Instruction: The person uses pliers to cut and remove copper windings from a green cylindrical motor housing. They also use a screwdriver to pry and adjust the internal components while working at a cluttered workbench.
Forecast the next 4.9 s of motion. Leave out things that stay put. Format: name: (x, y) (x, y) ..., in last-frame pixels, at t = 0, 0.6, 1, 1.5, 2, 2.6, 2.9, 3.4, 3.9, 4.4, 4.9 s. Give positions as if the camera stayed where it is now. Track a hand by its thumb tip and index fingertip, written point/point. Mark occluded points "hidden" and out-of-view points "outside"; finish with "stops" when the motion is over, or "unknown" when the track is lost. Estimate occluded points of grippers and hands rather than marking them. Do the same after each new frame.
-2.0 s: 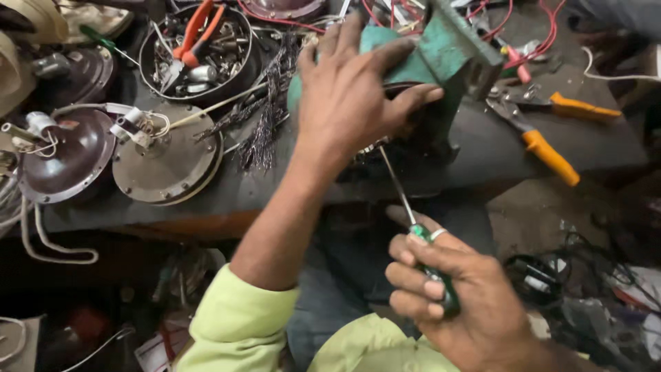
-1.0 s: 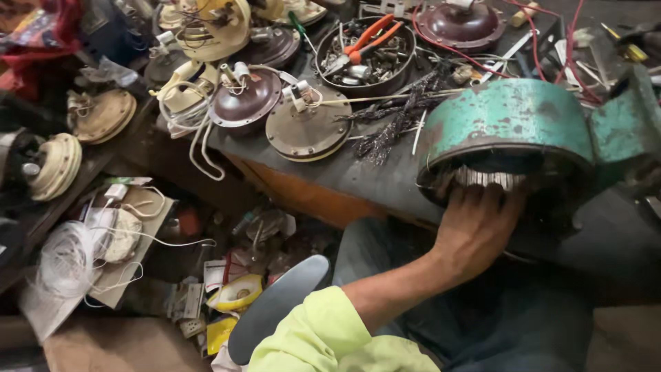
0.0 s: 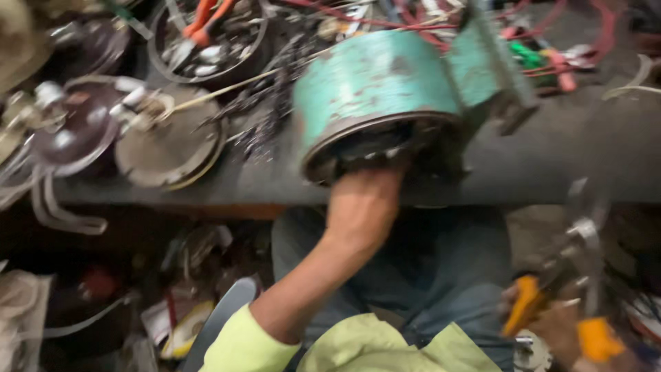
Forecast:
green cylindrical motor housing: (382, 105) (382, 105) (402, 91) (398, 79) (393, 66) (396, 63) (396, 70) (390, 60) (394, 87) (389, 110) (388, 107)
yellow-handled metal snips: (568, 284) (431, 260) (412, 243) (420, 217) (429, 207) (426, 203) (430, 203) (416, 173) (618, 204) (622, 162) (622, 162)
left hand: (388, 181)/(400, 162) (364, 182)/(356, 174) (470, 111)/(447, 41) (446, 11)/outside outside outside outside outside (448, 74)/(425, 26) (377, 152)/(315, 121) (377, 185)/(297, 145)
right hand: (456, 336)/(436, 269) (446, 313)/(417, 243) (407, 280)/(407, 221) (407, 251)/(412, 220) (422, 249)/(416, 227) (418, 233)/(412, 217) (418, 232)/(413, 221) (402, 216)/(422, 207) (578, 239)/outside (398, 174)/(497, 123) (426, 168)/(503, 102)

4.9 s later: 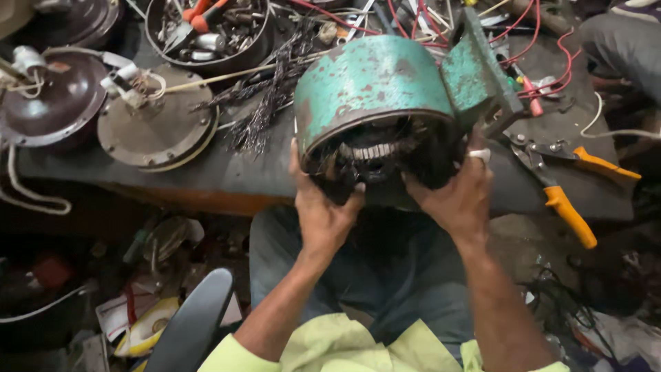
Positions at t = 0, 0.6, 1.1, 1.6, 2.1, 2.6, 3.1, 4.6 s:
green cylindrical motor housing: (380, 112) (389, 106) (396, 103) (398, 118) (385, 92) (376, 96) (374, 98) (380, 107)
long green-handled screwdriver: hidden hidden hidden (443, 62) (527, 172) (453, 256) (455, 253) (426, 249)
left hand: (361, 184)/(289, 141) (363, 175)/(299, 135) (362, 182)/(298, 140) (380, 160)/(331, 111) (431, 93)/(401, 34) (409, 29)/(384, 8) (401, 23)/(375, 7) (416, 49)/(391, 20)
right hand: (405, 173)/(475, 120) (400, 170)/(477, 128) (486, 150)/(490, 115) (450, 79)/(449, 66) (546, 206)/(563, 170) (474, 311)/(481, 294) (480, 318)/(483, 298) (430, 284)/(438, 257)

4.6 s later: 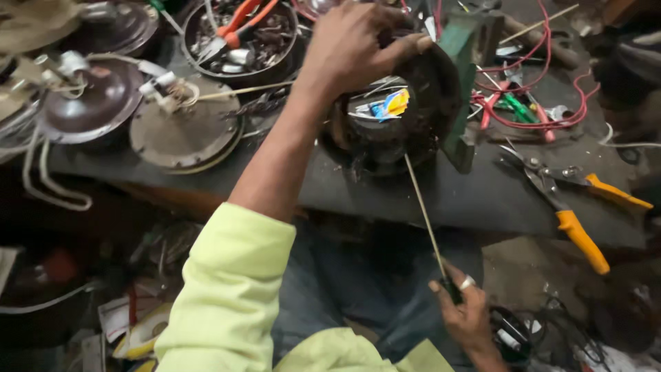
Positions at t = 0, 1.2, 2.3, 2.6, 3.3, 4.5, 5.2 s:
green cylindrical motor housing: (390, 101) (392, 110) (404, 111) (405, 107) (398, 106) (397, 101) (403, 111)
long green-handled screwdriver: (434, 246) (504, 237) (529, 207) (454, 246) (398, 249) (382, 259) (376, 235)
left hand: (425, 45)/(402, 18) (407, 133)/(436, 85) (411, 133)/(421, 73) (418, 131)/(428, 71) (449, 115)/(431, 62) (445, 119)/(427, 70) (441, 82)/(420, 50)
right hand: (438, 283)/(446, 256) (568, 293)/(530, 255) (579, 287)/(564, 260) (472, 301)/(475, 264) (396, 275)/(391, 255) (379, 270)/(360, 284) (359, 247)/(353, 264)

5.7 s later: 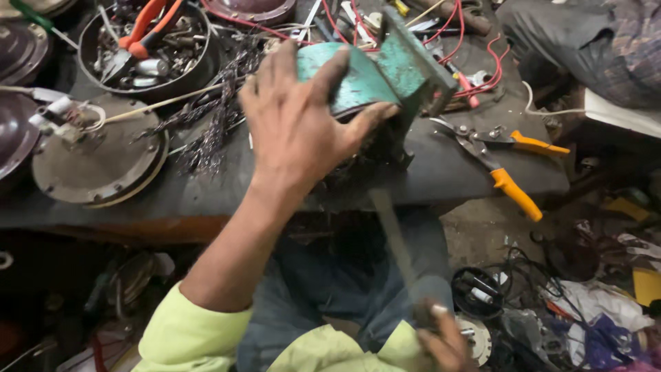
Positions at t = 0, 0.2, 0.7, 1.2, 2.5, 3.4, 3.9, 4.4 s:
long green-handled screwdriver: (408, 274) (479, 256) (479, 269) (466, 204) (430, 279) (420, 256) (393, 263) (391, 227)
left hand: (386, 117)/(349, 54) (379, 110)/(342, 49) (349, 184)/(327, 166) (346, 187)/(341, 176) (365, 201)/(372, 189) (352, 224)/(339, 212) (347, 99)/(322, 44) (354, 107)/(319, 52)
right hand: (419, 335)/(423, 310) (472, 314)/(475, 296) (473, 314)/(483, 291) (462, 226)/(471, 200) (460, 332)/(460, 299) (461, 317)/(452, 272) (415, 313)/(416, 276) (429, 218)/(437, 188)

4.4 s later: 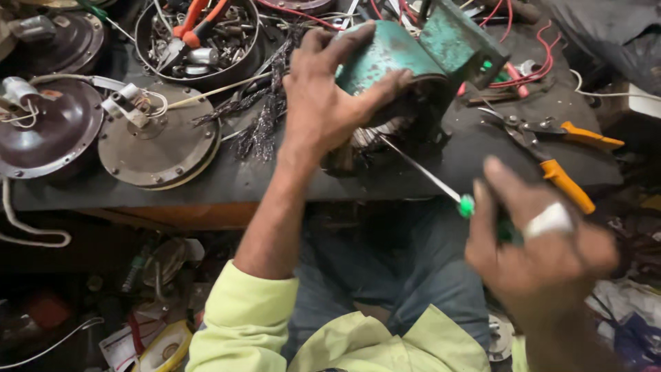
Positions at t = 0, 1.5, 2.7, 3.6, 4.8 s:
green cylindrical motor housing: (380, 93) (367, 104) (382, 77) (382, 82) (396, 77)
yellow-handled metal snips: (549, 147) (546, 165) (408, 213) (400, 220) (380, 213)
long green-handled screwdriver: (452, 194) (452, 133) stops
left hand: (403, 85)/(369, 30) (384, 152)/(381, 155) (413, 106)/(391, 40) (402, 114)/(378, 43) (401, 111)/(373, 39)
right hand: (480, 193)/(493, 160) (532, 209)/(575, 147) (411, 257)/(394, 213) (390, 255)/(384, 226) (364, 237)/(365, 234)

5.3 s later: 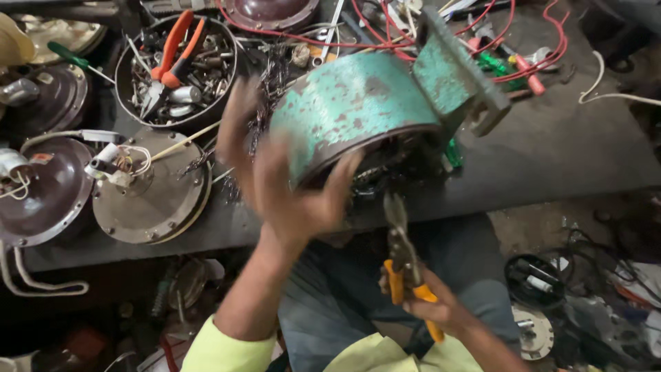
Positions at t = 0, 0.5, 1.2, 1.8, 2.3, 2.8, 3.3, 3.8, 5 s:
green cylindrical motor housing: (359, 124) (345, 131) (339, 144) (351, 141) (344, 135) (345, 133) (351, 134) stops
yellow-handled metal snips: (406, 263) (444, 278) (489, 272) (560, 186) (479, 287) (427, 282) (422, 284) (425, 276) (423, 270)
left hand: (360, 166)/(315, 126) (343, 195)/(339, 188) (368, 201)/(368, 175) (370, 208)/(355, 187) (367, 201)/(349, 189) (369, 208)/(345, 191) (368, 208)/(347, 200) (368, 208)/(347, 199) (358, 212)/(342, 196)
right hand: (408, 306)/(390, 266) (455, 320)/(434, 280) (488, 307)/(471, 270) (542, 235)/(596, 160) (503, 341)/(477, 282) (474, 330)/(409, 289) (465, 318)/(393, 293) (475, 284)/(391, 293) (471, 290)/(399, 276)

